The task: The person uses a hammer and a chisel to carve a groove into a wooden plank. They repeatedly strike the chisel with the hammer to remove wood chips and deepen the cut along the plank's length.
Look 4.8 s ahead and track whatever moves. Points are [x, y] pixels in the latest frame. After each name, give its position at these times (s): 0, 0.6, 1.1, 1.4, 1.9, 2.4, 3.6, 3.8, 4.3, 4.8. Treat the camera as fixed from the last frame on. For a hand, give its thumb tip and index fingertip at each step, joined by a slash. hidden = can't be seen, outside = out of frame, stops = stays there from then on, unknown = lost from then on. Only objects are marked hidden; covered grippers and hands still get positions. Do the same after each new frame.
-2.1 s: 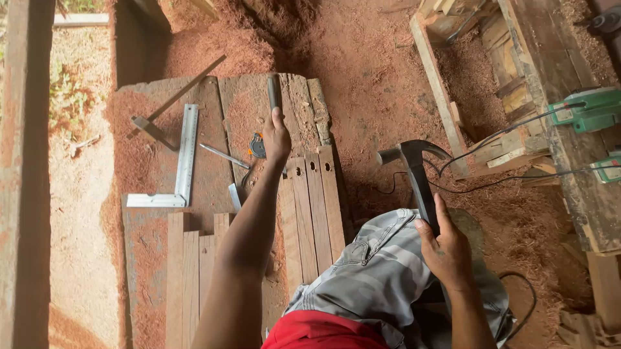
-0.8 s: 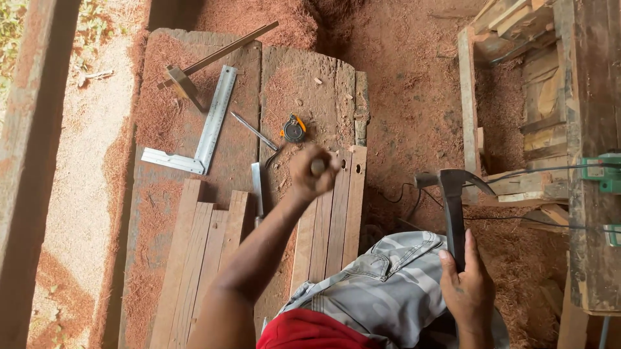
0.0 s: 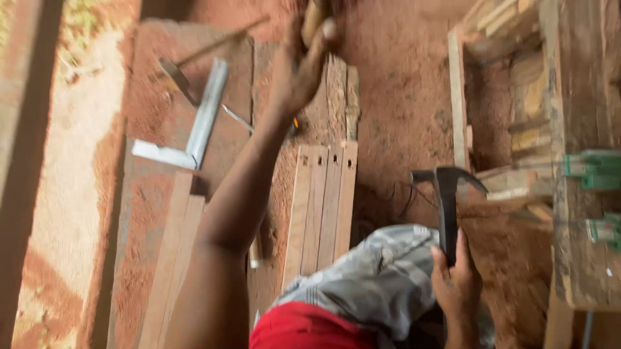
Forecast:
black claw hammer: [447, 217] [441, 211] [437, 215] [436, 218] [439, 218] [439, 215] [555, 203] [345, 189] [452, 236] [452, 243]
narrow chisel with wooden handle: [310, 31] [227, 176] [249, 202] stops
wide chisel with metal-ringed handle: [255, 247] [255, 247] [245, 214] [247, 212] [279, 129] [295, 149] [315, 154] [301, 160] [297, 144] [268, 179]
left hand: [325, 18]/[318, 13] [283, 210]/[296, 204] [257, 246]/[271, 243] [264, 219]/[273, 205] [313, 123]/[308, 118] [325, 153]/[313, 154] [332, 157]/[321, 157] [329, 159]/[326, 156] [322, 136]/[309, 149] [293, 166]/[280, 162]
right hand: [434, 248]/[462, 234] [430, 242]/[458, 220] [428, 246]/[456, 224] [427, 247]/[452, 224] [429, 249]/[456, 228] [430, 248]/[458, 226] [492, 237]/[582, 201] [349, 225]/[358, 191] [443, 264]/[464, 242] [442, 261]/[465, 237]

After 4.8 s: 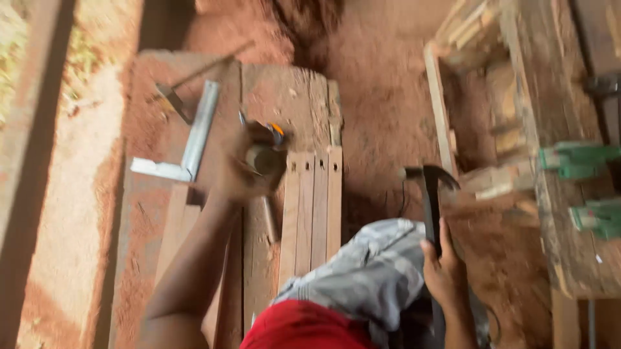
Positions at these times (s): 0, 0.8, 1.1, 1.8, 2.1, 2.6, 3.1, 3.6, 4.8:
black claw hammer: [432, 215] [431, 210] [433, 207] [429, 196] [428, 198] [419, 165] [403, 83] [333, 97] [330, 97]
narrow chisel with wooden handle: [267, 206] [269, 193] [274, 191] [286, 98] [297, 98] [306, 103] [303, 112] [298, 114] [305, 96]
wide chisel with metal-ringed handle: [260, 160] [245, 153] stops
left hand: [281, 145]/[270, 142] [269, 215]/[280, 206] [270, 206]/[287, 194] [304, 101]/[299, 98] [307, 106]/[305, 90] [317, 109]/[310, 100] [321, 111]/[307, 113] [318, 112]/[306, 114] [322, 96]/[318, 90]
right hand: [424, 231]/[443, 209] [423, 234]/[445, 213] [423, 232]/[446, 211] [422, 221]/[445, 200] [421, 226]/[443, 204] [406, 187]/[414, 175] [387, 121]/[417, 81] [358, 130]/[360, 99] [339, 129]/[340, 92]

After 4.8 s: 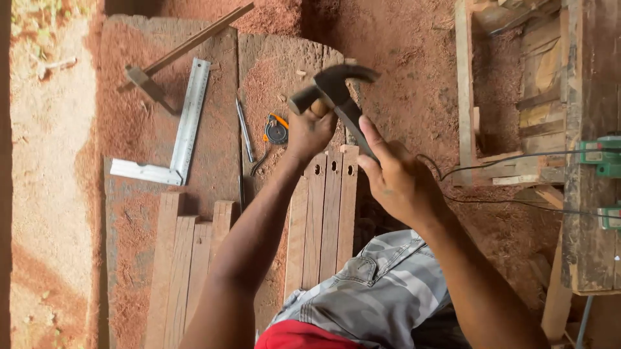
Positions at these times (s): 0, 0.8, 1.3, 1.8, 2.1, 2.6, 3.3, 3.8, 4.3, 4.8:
black claw hammer: [353, 121] [447, 223] [448, 236] [442, 233] [399, 249] [357, 287] [351, 274] [420, 267] [430, 261] [341, 216]
narrow chisel with wooden handle: [317, 111] [296, 55] [273, 170] [294, 214] [303, 223] [304, 201] [302, 199] [295, 136] [293, 155] [294, 176]
left hand: [339, 104]/[334, 97] [291, 59]/[308, 72] [299, 157]/[287, 164] [317, 209]/[302, 218] [333, 236]/[313, 235] [330, 235]/[312, 237] [323, 233]/[311, 231] [324, 124]/[309, 137] [318, 141]/[303, 152] [321, 175]/[307, 168]
right hand: [362, 162]/[367, 117] [439, 248]/[457, 221] [439, 265]/[458, 237] [437, 260]/[435, 264] [392, 268]/[404, 249] [347, 297]/[360, 278] [347, 290]/[366, 269] [416, 291]/[422, 280] [416, 280]/[431, 254] [342, 235]/[354, 226]

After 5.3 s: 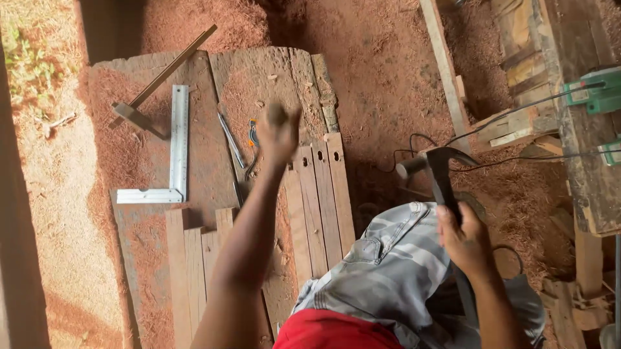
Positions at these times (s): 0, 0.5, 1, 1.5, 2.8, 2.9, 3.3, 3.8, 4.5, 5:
black claw hammer: [446, 200] [430, 204] [432, 204] [435, 206] [454, 216] [455, 213] [454, 212] [450, 208] stops
narrow chisel with wooden handle: [278, 118] [261, 47] [259, 137] [299, 142] [260, 138] [269, 133] [283, 126] [293, 138] [310, 134] [310, 138]
left hand: [301, 109]/[287, 121] [263, 58]/[267, 57] [273, 122]/[265, 134] [316, 142]/[305, 147] [275, 135]/[264, 116] [282, 133]/[271, 111] [295, 117]/[291, 115] [316, 137]/[301, 142] [326, 136]/[311, 140] [329, 140]/[314, 140]
right hand: [441, 211]/[442, 221] [423, 216]/[432, 223] [428, 217]/[431, 224] [429, 217]/[437, 230] [438, 229]/[443, 226] [439, 226]/[443, 224] [439, 227]/[443, 223] [438, 223]/[439, 221] stops

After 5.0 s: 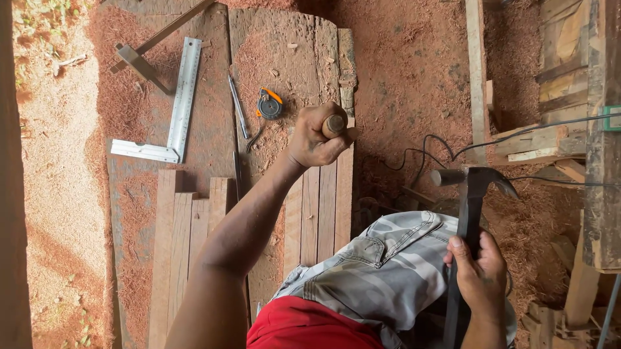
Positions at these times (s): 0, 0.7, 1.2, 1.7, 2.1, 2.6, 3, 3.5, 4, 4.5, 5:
black claw hammer: [469, 223] [456, 216] [364, 177] [371, 173] [400, 147] outside [369, 165] [357, 179] [455, 218] [465, 220] [465, 223]
narrow chisel with wooden handle: [333, 126] [323, 136] [320, 144] [320, 140] [328, 135] [323, 131] [315, 124] [308, 139] [314, 98] [269, 131] [299, 135]
left hand: [353, 132]/[337, 129] [346, 140]/[331, 138] [348, 142]/[336, 136] [347, 143]/[337, 138] [349, 142]/[336, 145] [346, 138]/[323, 146] [334, 136]/[330, 137] [332, 135]/[326, 140] [337, 61]/[323, 65] [288, 126]/[283, 110] [326, 128]/[311, 132]
right hand: [455, 237]/[455, 238] [438, 235]/[463, 211] [366, 210]/[379, 161] [366, 206]/[389, 156] [390, 196]/[401, 145] outside [365, 198]/[384, 151] [355, 206]/[367, 165] [444, 233]/[469, 207] [453, 235]/[479, 205] [451, 232]/[479, 203]

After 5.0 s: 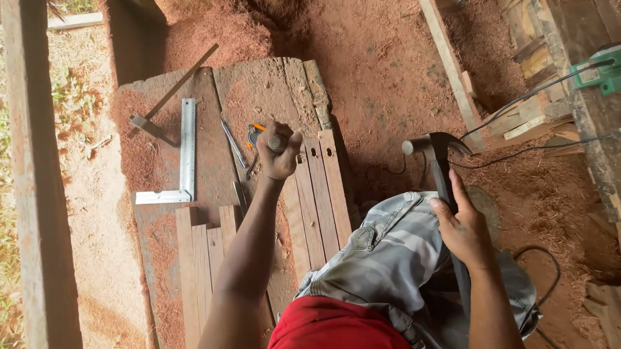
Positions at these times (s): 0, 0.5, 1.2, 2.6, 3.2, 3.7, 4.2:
narrow chisel with wooden handle: [278, 144] [275, 142] [281, 145] [310, 88] [275, 98] [276, 104] [316, 85]
left hand: [298, 133]/[288, 140] [296, 127]/[284, 138] [302, 131]/[290, 141] [329, 77]/[322, 88] [284, 73]/[281, 87] [286, 82]/[284, 95] [336, 75]/[329, 84]

